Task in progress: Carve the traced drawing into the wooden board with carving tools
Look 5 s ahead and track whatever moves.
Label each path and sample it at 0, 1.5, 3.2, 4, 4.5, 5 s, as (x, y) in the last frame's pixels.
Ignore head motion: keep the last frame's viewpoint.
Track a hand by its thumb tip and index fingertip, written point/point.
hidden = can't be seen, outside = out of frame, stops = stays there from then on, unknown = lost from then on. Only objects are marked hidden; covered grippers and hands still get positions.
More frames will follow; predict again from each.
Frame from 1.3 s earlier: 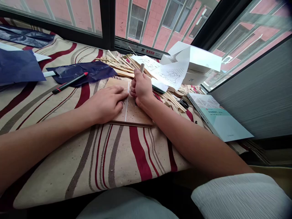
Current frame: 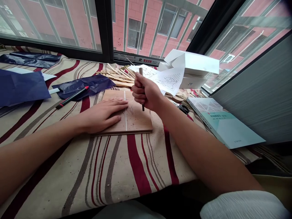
wooden-handled carving tool: (142, 89) (132, 87) (142, 91) (143, 89) (137, 91) (133, 91)
right hand: (132, 69)/(140, 85) (120, 73)/(128, 87) (140, 75)/(140, 88) (137, 66)/(144, 88) (127, 70)/(136, 88) (119, 73)/(132, 90)

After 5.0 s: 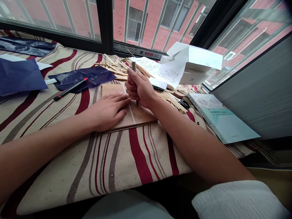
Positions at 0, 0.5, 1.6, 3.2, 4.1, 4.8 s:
right hand: (122, 63)/(135, 82) (127, 64)/(136, 83) (131, 61)/(139, 81) (130, 65)/(133, 81) (129, 62)/(129, 77) (127, 59)/(137, 77)

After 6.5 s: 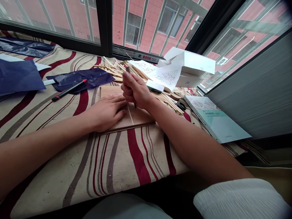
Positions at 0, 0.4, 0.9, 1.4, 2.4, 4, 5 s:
wooden-handled carving tool: (131, 86) (137, 86) (138, 85) (135, 86) hidden (135, 87) (134, 87)
right hand: (119, 70)/(128, 84) (131, 67)/(135, 79) (130, 64)/(137, 80) (126, 64)/(134, 80) unknown

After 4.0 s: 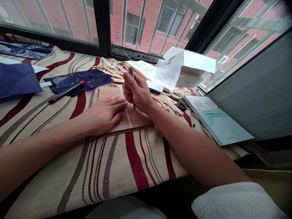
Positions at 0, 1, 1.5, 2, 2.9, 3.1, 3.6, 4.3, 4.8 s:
wooden-handled carving tool: (132, 88) (131, 88) (136, 86) (132, 88) (135, 88) (133, 88) (127, 88) (141, 92) (137, 89)
right hand: (120, 68)/(130, 85) (119, 66)/(130, 85) (126, 68)/(128, 81) (118, 70)/(127, 84) (124, 68)/(133, 83) (121, 68)/(130, 83) (115, 74)/(124, 86) (139, 76)/(141, 86) (130, 70)/(136, 83)

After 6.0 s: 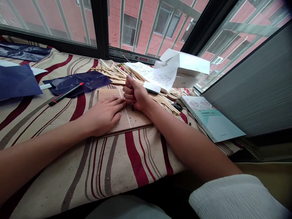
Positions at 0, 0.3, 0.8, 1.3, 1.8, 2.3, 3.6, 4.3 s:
wooden-handled carving tool: (131, 93) (138, 92) (139, 89) (138, 92) (133, 111) (142, 104) (128, 82) (118, 87)
wooden board with traced drawing: (125, 112) (125, 112) (125, 111) (123, 113) (116, 115) (116, 115) (120, 124) (120, 124)
left hand: (122, 112)/(125, 103) (121, 112)/(126, 104) (120, 106)/(121, 97) (113, 101)/(105, 94) (106, 98)/(103, 88) (113, 100)/(116, 91) (111, 104)/(109, 103) (116, 106)/(115, 106)
right hand: (127, 72)/(132, 87) (136, 70)/(139, 85) (132, 91)/(138, 95) (136, 97)/(138, 98) (126, 121)/(137, 121) (126, 94)/(132, 105) (112, 68)/(121, 82) (99, 70)/(114, 83)

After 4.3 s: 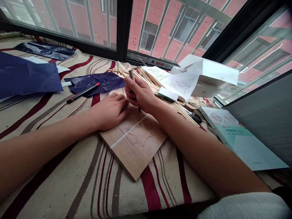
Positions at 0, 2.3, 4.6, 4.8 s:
wooden-handled carving tool: (136, 91) (140, 91) (145, 90) (143, 94)
left hand: (129, 109)/(128, 109) (127, 106)/(128, 101) (130, 111)/(133, 102) (129, 111)/(132, 102)
right hand: (118, 72)/(131, 86) (136, 68)/(140, 87) (140, 74)/(141, 84) (139, 75)/(143, 87)

